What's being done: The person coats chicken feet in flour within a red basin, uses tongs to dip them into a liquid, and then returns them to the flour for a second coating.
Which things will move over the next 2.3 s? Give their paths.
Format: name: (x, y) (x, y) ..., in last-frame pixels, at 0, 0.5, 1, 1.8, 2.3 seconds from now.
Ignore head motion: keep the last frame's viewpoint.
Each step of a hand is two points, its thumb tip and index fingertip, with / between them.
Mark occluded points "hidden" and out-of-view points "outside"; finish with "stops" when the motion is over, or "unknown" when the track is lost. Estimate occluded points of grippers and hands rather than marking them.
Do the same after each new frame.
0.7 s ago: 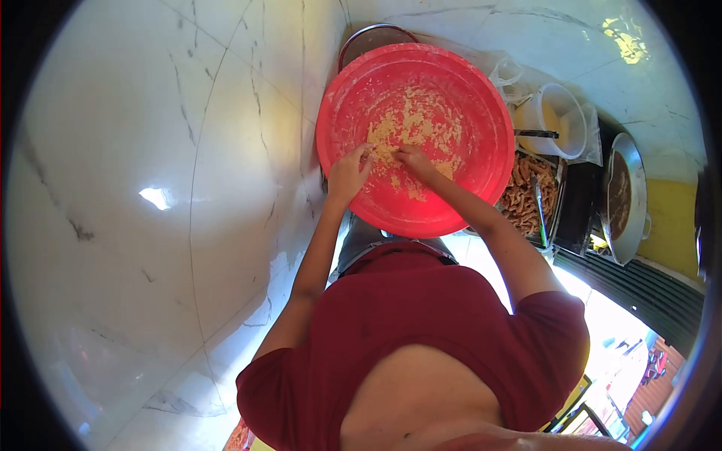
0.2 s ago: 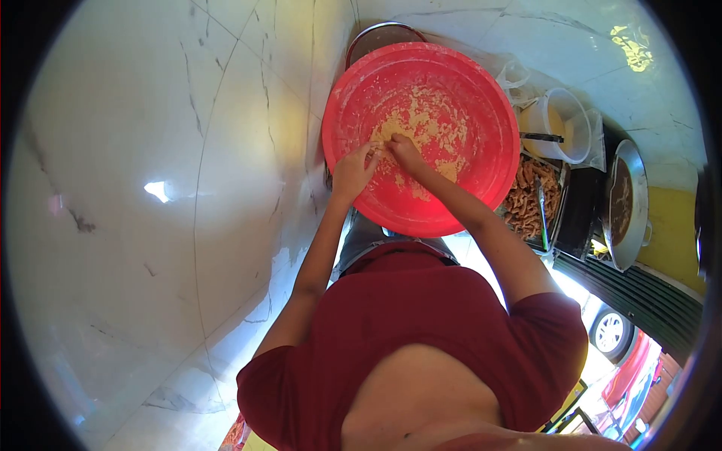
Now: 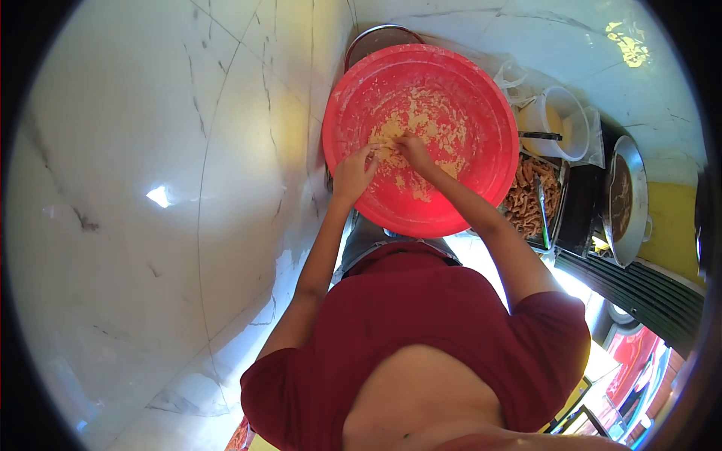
flour-coated chicken foot: (385, 143) (385, 130) (397, 126) (385, 152) (441, 171)
left hand: (380, 157)/(376, 146) (374, 151)/(372, 139) (362, 145)/(359, 132) (379, 143)/(375, 136) (401, 144)/(381, 150)
right hand: (395, 146)/(394, 143) (391, 135)/(389, 130) (406, 130)/(401, 123) (389, 153)/(384, 147) (444, 172)/(441, 167)

